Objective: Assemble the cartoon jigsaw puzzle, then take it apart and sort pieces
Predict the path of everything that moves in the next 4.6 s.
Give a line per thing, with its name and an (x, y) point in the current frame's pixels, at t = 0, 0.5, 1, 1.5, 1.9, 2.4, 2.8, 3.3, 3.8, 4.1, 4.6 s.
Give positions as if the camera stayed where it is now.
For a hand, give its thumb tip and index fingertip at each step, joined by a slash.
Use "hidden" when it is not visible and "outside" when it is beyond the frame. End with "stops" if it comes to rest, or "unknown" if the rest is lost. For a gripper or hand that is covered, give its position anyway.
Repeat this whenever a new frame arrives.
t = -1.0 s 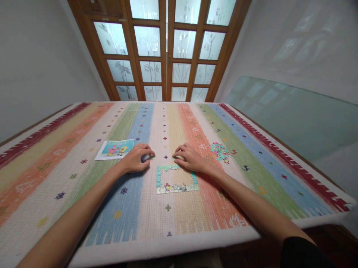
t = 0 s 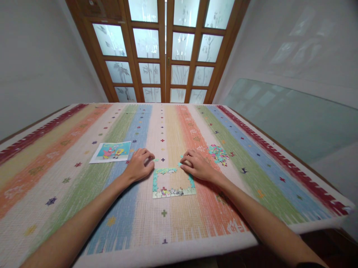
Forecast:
turquoise edge jigsaw piece: (154, 159) (158, 159) (162, 161) (174, 171) (175, 170) stops
left hand: (152, 162)/(154, 161) (156, 161)/(157, 159) (159, 160)/(160, 161) (172, 168)/(172, 167) (171, 177)/(176, 175) (174, 181)/(176, 177) (174, 183)/(177, 177) (176, 187)/(178, 177) stops
right hand: (182, 166)/(181, 166) (182, 165)/(181, 165) (183, 165)/(182, 166) (175, 175)/(170, 171) (178, 174)/(178, 172) (178, 172)/(179, 172) (178, 172)/(179, 172) (183, 166)/(180, 165) (183, 167)/(183, 168) (183, 168)/(182, 170) (183, 163)/(181, 165)

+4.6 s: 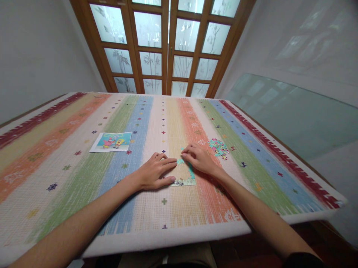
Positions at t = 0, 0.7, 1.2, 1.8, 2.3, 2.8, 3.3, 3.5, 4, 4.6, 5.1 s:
turquoise edge jigsaw piece: (184, 150) (184, 152) (186, 153) (185, 154) (188, 154) (187, 157) (185, 160) (185, 160) (185, 161) (185, 161) hidden
left hand: (176, 180)/(179, 168) (176, 180)/(180, 168) (175, 179)/(179, 167) (176, 179)/(179, 167) (176, 179)/(179, 168) (176, 180)/(179, 168) (176, 180)/(179, 167) (176, 180)/(180, 168) (175, 177)/(180, 168) (157, 187)/(159, 160) (156, 179)/(159, 155)
right hand: (184, 155)/(182, 157) (186, 152)/(185, 151) (187, 152)/(188, 153) (185, 155)/(189, 155) (187, 156)/(189, 155) (187, 156)/(188, 155) (186, 160)/(187, 161) (185, 160)/(186, 161) (190, 152)/(190, 155) (192, 187)/(184, 165) (190, 178)/(183, 158)

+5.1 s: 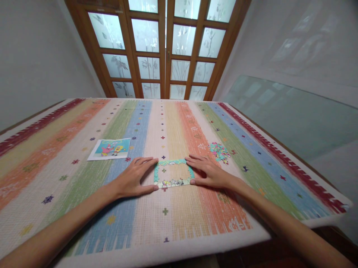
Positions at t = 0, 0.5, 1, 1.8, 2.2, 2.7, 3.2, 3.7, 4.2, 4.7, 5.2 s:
left hand: (156, 187)/(159, 162) (153, 172)/(156, 159) (154, 179)/(159, 163) stops
right hand: (191, 184)/(183, 164) (189, 180)/(182, 162) (206, 154)/(203, 142) (196, 163)/(195, 150) (207, 152)/(202, 141) (224, 152)/(217, 146) (208, 159)/(209, 143) (205, 156)/(206, 143) (212, 155)/(211, 144) (205, 158)/(203, 149) (202, 161)/(199, 153)

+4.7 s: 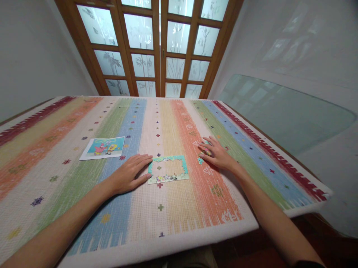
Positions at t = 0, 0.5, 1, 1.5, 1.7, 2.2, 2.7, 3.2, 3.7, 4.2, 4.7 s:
multicolored inner jigsaw piece: hidden hidden (198, 154) (196, 156) (190, 159) (170, 167) (169, 169) (170, 173) (169, 170) (167, 172) (166, 174)
left hand: (149, 176)/(154, 162) (149, 175)/(154, 162) (149, 176)/(154, 162) (149, 175)/(154, 163) (148, 174)/(155, 163) (160, 195)/(167, 188) (165, 199)/(170, 192) stops
right hand: (200, 155)/(197, 146) (196, 158)/(194, 150) (201, 156)/(197, 155) (200, 157)/(199, 159) (192, 161)/(189, 161) (172, 169)/(166, 169) (172, 169)/(167, 171) (170, 173)/(171, 175) (170, 172)/(169, 170) (170, 172)/(168, 172) (168, 172)/(165, 175)

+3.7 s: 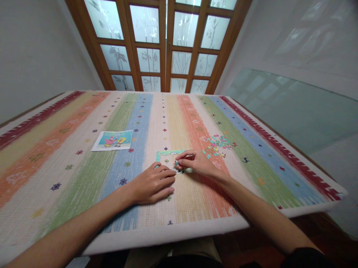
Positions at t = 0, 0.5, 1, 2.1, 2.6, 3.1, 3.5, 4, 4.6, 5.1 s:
small patterned jigsaw piece: hidden hidden hidden hidden hidden (216, 150) (215, 150) (182, 155) (178, 155) (176, 155)
right hand: (177, 164)/(177, 163) (177, 165)/(176, 165) (176, 165)/(172, 168) (190, 150)/(187, 152) (214, 144)/(209, 143) (216, 156)/(216, 155) (215, 156)/(217, 154) (184, 157)/(181, 158) (176, 159)/(178, 158) (176, 159)/(177, 158)

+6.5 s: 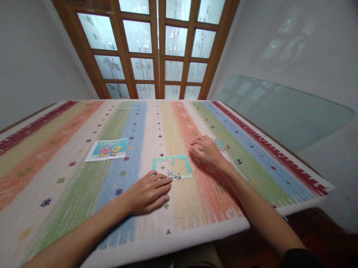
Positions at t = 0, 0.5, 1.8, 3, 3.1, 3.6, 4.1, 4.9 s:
pale turquoise jigsaw piece: hidden (220, 143) (221, 142) (193, 147) (189, 152) (172, 160) (170, 163) (169, 163)
right hand: (192, 147)/(191, 149) (223, 145)/(218, 143) (221, 142)/(220, 143) (193, 149)/(191, 148) (188, 153)/(185, 152) (172, 161)/(171, 163) (172, 164)/(171, 165) (171, 166)/(169, 165)

